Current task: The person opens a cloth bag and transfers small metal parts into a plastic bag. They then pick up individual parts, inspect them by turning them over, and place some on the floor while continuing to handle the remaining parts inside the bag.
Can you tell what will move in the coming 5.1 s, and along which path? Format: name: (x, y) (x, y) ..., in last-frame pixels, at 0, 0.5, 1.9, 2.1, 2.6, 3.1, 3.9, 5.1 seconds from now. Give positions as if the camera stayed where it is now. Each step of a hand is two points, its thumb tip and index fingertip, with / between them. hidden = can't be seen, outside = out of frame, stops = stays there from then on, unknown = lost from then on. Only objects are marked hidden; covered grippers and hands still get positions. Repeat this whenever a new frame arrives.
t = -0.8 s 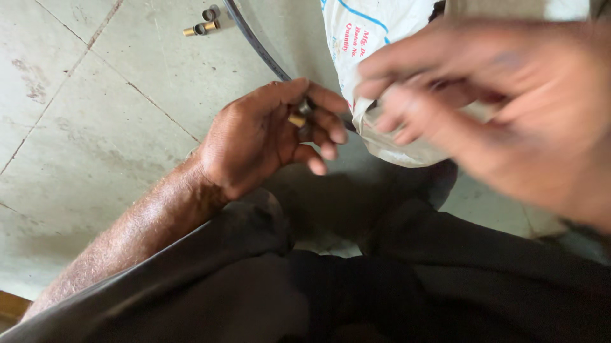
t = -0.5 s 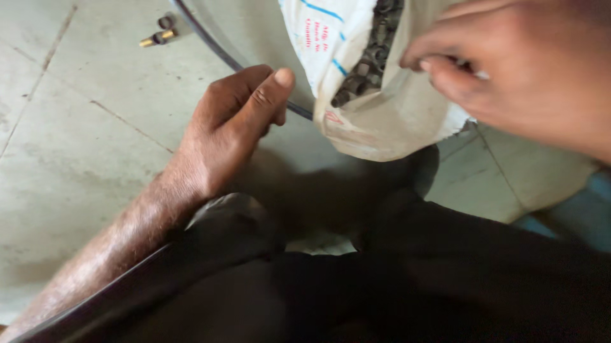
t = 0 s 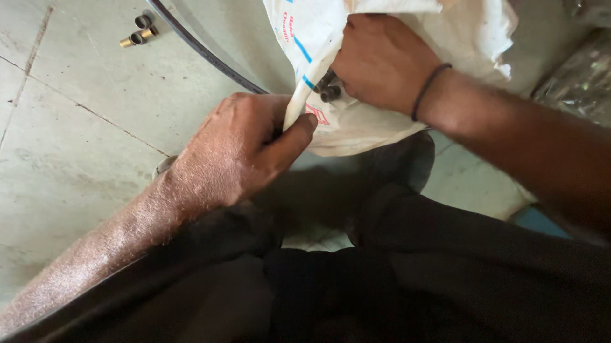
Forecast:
white printed sack of metal parts: (382, 71) (362, 75) (359, 63) (360, 63) (377, 63) (350, 79) (382, 82) (373, 84)
left hand: (312, 122)/(282, 148) (312, 111)/(280, 148) (310, 101)/(291, 136) (313, 104)/(293, 139) (319, 115)/(297, 147) (309, 100)/(288, 133) (304, 127)/(305, 140) (318, 138)/(292, 158)
right hand: (344, 65)/(344, 56) (371, 49)/(366, 32) (381, 121)/(365, 110) (367, 103)/(358, 90) (351, 113)/(339, 91) (356, 72)/(375, 19) (411, 105)/(417, 92) (400, 50)/(387, 47)

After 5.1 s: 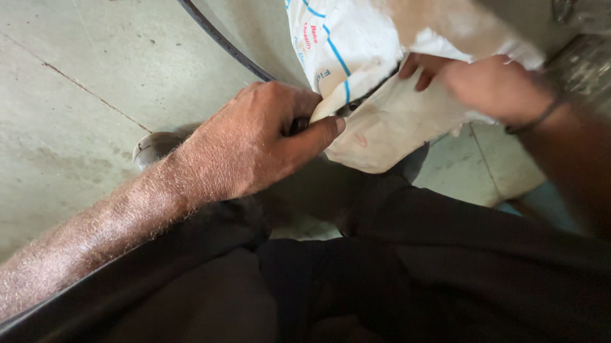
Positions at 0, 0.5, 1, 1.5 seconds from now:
white printed sack of metal parts: (396, 76) (392, 71) (403, 66) (409, 69)
right hand: (415, 45)/(401, 41) (399, 80)/(384, 73) (378, 103)/(358, 88) (369, 108)/(362, 102)

